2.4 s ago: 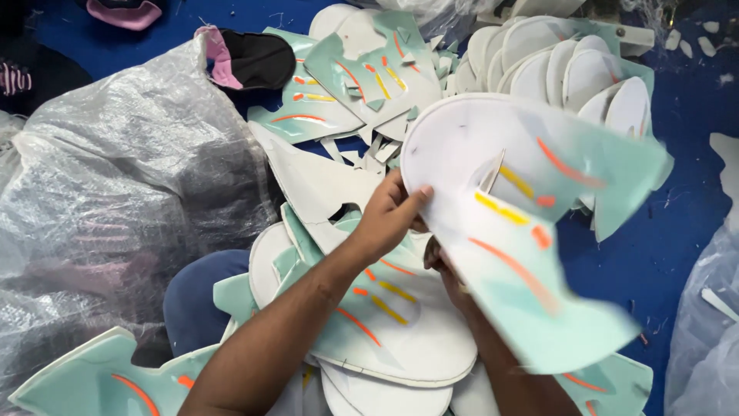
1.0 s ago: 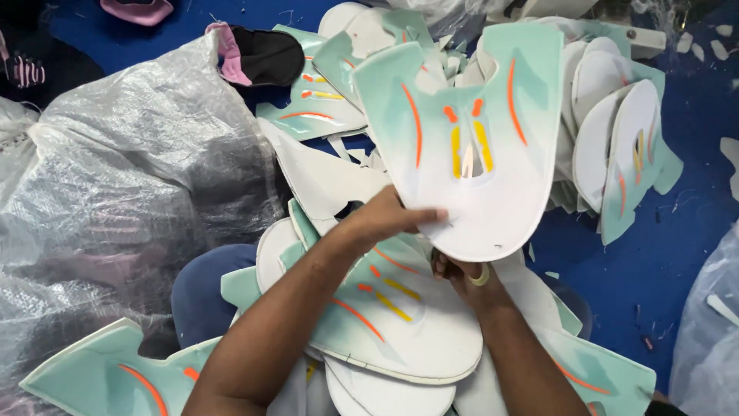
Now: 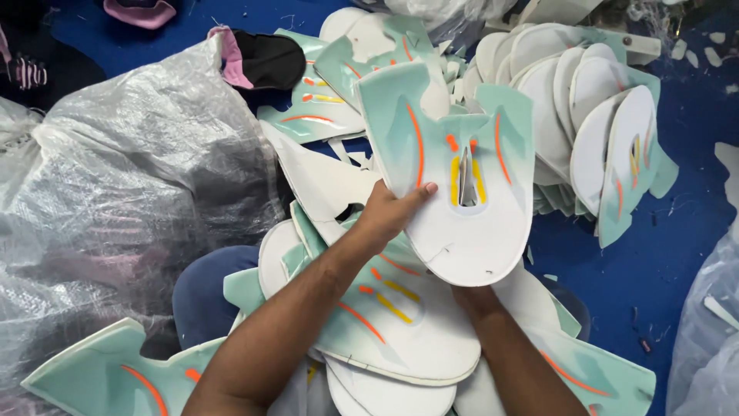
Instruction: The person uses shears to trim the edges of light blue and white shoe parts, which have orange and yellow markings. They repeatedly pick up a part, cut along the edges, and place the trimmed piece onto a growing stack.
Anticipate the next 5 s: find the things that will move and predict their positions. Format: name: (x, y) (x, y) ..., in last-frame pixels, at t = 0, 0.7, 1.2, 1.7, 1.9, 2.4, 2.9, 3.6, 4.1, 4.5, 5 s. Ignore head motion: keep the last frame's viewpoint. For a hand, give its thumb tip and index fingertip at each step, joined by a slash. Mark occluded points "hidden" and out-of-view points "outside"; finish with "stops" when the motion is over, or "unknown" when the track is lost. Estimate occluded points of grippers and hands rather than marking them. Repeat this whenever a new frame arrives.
metal shears with brass handles: (466, 187) (478, 199) (477, 202) (476, 204) (451, 217) (448, 225) (470, 202) (581, 205) (453, 199) (438, 204) (496, 218)
mint and white shoe upper: (462, 179) (476, 207) (424, 136) (367, 141) (418, 158) (429, 167) (362, 138) (627, 120) (644, 173) stops
mint and white shoe upper: (321, 179) (321, 179) (321, 179) (321, 179) (321, 179) (321, 179) (321, 179) (321, 179) (350, 195) (337, 165) (452, 180)
left hand: (432, 186)/(426, 180) (444, 208)/(439, 197) (380, 165)/(390, 156) (366, 156)/(399, 150) (401, 179)/(413, 188) (430, 205)/(428, 214) (353, 156)/(382, 145) (382, 145)/(364, 130) (327, 138)/(265, 129) (404, 173)/(332, 150) (433, 250)/(452, 199)
right hand: (460, 239)/(442, 237) (467, 223)/(443, 213) (434, 239)/(425, 240) (456, 222)/(454, 232) (450, 256)/(433, 246) (427, 248)/(430, 255) (450, 222)/(446, 234) (559, 208)/(553, 197) (437, 227)/(437, 222) (430, 232)/(433, 228) (470, 220)/(465, 197)

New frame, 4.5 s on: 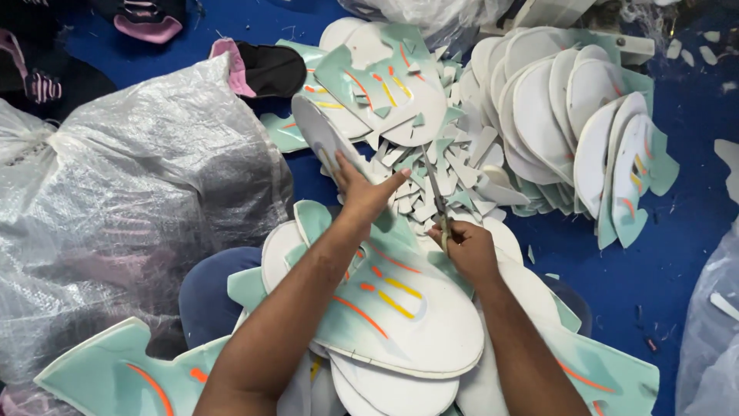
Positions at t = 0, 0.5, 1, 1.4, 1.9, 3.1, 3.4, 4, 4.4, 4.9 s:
metal shears with brass handles: (440, 206) (497, 217) (530, 195) (518, 202) (457, 268) (489, 198) (446, 220) (452, 220) (459, 223) (452, 218)
mint and white shoe upper: (337, 156) (452, 174) (440, 213) (457, 164) (408, 105) (453, 147) (443, 138) (453, 137) (464, 153) (461, 148)
left hand: (406, 175)/(336, 155) (436, 251)/(453, 200) (413, 183)/(391, 167) (394, 197)/(404, 182) (386, 151)/(386, 144) (429, 183)/(431, 178) (393, 150)/(383, 126) (409, 155)/(392, 113) (416, 163)/(401, 121) (405, 155)/(397, 123)
right hand: (433, 233)/(436, 229) (470, 220)/(466, 198) (494, 225)/(476, 197) (481, 215)/(486, 209) (433, 253)/(430, 240) (445, 249)/(440, 249) (435, 258)/(435, 260) (440, 262)/(431, 258) (442, 263)/(435, 263) (437, 252)/(433, 260)

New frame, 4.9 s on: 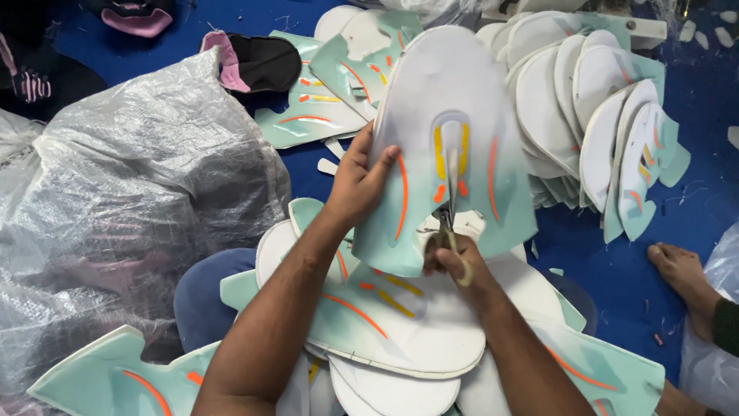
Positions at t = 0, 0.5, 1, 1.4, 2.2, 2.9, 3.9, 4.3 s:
metal shears with brass handles: (448, 215) (454, 227) (465, 230) (440, 239) (453, 195) (464, 267) (469, 187) (472, 166)
mint and white shoe upper: (448, 153) (455, 166) (459, 177) (430, 186) (455, 200) (484, 177) (497, 163) (463, 147)
left hand: (399, 152)/(391, 119) (409, 166)/(407, 133) (420, 174)/(418, 143) (387, 147)/(384, 123) (413, 163)/(412, 147) (396, 158)/(390, 143) (421, 182)/(419, 169) (430, 186)/(427, 183)
right hand: (433, 251)/(430, 258) (437, 252)/(432, 252) (442, 244)/(435, 245) (426, 260)/(425, 262) (443, 247)/(432, 227) (442, 255)/(441, 252) (454, 237)/(441, 230) (461, 243)/(447, 242)

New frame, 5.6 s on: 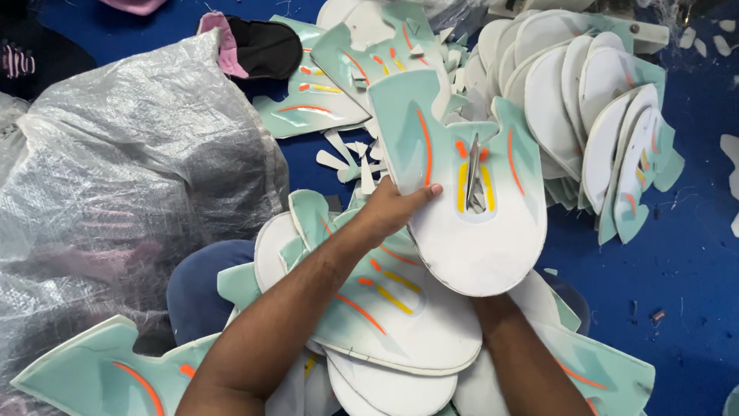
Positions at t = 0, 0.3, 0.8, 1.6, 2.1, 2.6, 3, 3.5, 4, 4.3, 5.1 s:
metal shears with brass handles: (473, 187) (482, 197) (472, 199) (455, 203) (456, 207) (454, 203) (502, 191) (576, 202) (436, 196) (446, 197) (461, 195)
mint and white shoe upper: (471, 185) (476, 209) (406, 120) (412, 126) (439, 157) (430, 151) (417, 146) (639, 143) (659, 170) stops
mint and white shoe upper: (372, 52) (372, 52) (372, 52) (372, 52) (372, 52) (372, 52) (372, 52) (372, 52) (372, 52) (447, 64) (663, 29)
left hand: (439, 190)/(434, 180) (443, 198)/(439, 189) (361, 139)/(390, 135) (424, 174)/(419, 155) (437, 176)/(434, 190) (431, 169)/(431, 187) (371, 145)/(419, 144) (386, 132)/(399, 135) (377, 143)/(377, 147) (400, 122)/(401, 135) (409, 86)/(402, 95)
right hand: (450, 237)/(450, 215) (454, 233)/(446, 218) (436, 232)/(431, 227) (433, 236)/(434, 239) (447, 244)/(434, 240) (433, 231)/(435, 239) (476, 216)/(471, 223) (545, 205)/(536, 199) (423, 225)/(421, 224) (437, 218)/(433, 222) (445, 222)/(439, 224)

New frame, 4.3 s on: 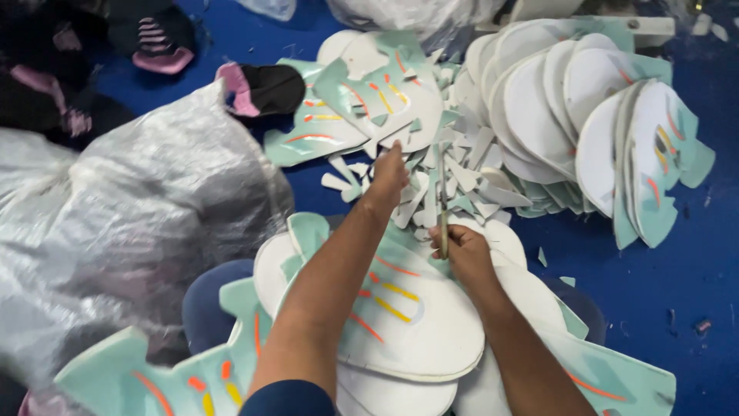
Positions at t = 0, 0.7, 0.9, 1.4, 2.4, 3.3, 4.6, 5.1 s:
metal shears with brass handles: (443, 210) (458, 207) (477, 203) (479, 201) (484, 196) (454, 272) (436, 228) (428, 234)
mint and white shoe upper: (381, 92) (400, 65) (402, 111) (407, 209) (309, 168) (322, 126) (356, 151) (352, 164)
left hand: (401, 143)/(405, 156) (383, 112)/(378, 120) (395, 202)/(386, 201) (412, 306)/(423, 223) (381, 204)/(380, 186) (360, 174)/(366, 167) (370, 185)/(373, 174) (365, 173)/(352, 138)
right hand: (435, 231)/(433, 236) (443, 234)/(440, 237) (455, 233)/(451, 233) (450, 241)/(447, 228) (459, 227)/(454, 225) (435, 260)/(432, 244) (430, 255)/(424, 245) (420, 276)/(417, 271)

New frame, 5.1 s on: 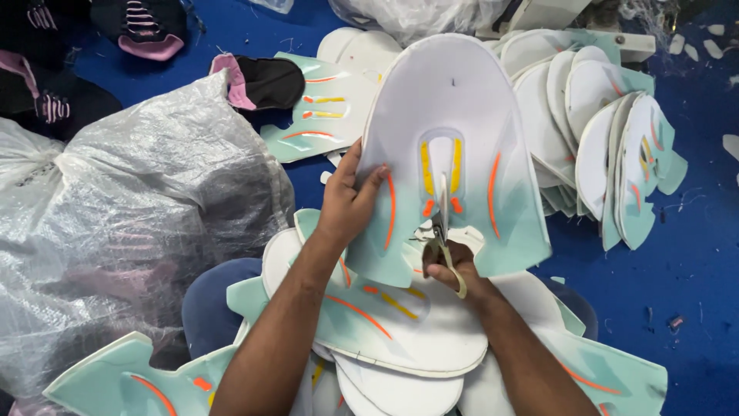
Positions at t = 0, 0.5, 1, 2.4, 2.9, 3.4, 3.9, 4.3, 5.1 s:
metal shears with brass handles: (441, 231) (444, 225) (448, 226) (474, 206) (442, 236) (457, 202) (470, 173) (450, 192) (461, 197)
mint and white shoe upper: (445, 162) (445, 171) (447, 180) (515, 193) (470, 194) (491, 185) (465, 151) (445, 177) (451, 192)
left hand: (384, 171)/(370, 134) (395, 176)/(385, 142) (398, 183)/(393, 156) (427, 214)/(427, 208) (390, 186)/(378, 155) (411, 189)/(402, 164) (436, 227)/(439, 229) (408, 188)/(404, 176) (426, 205)/(419, 191)
right hand: (437, 273)/(429, 269) (431, 258)/(431, 258) (434, 250)/(434, 253) (449, 257)/(444, 255) (440, 281)/(439, 270) (466, 250)/(447, 238) (463, 242)/(449, 241) (454, 254)/(434, 238) (456, 233)/(448, 213)

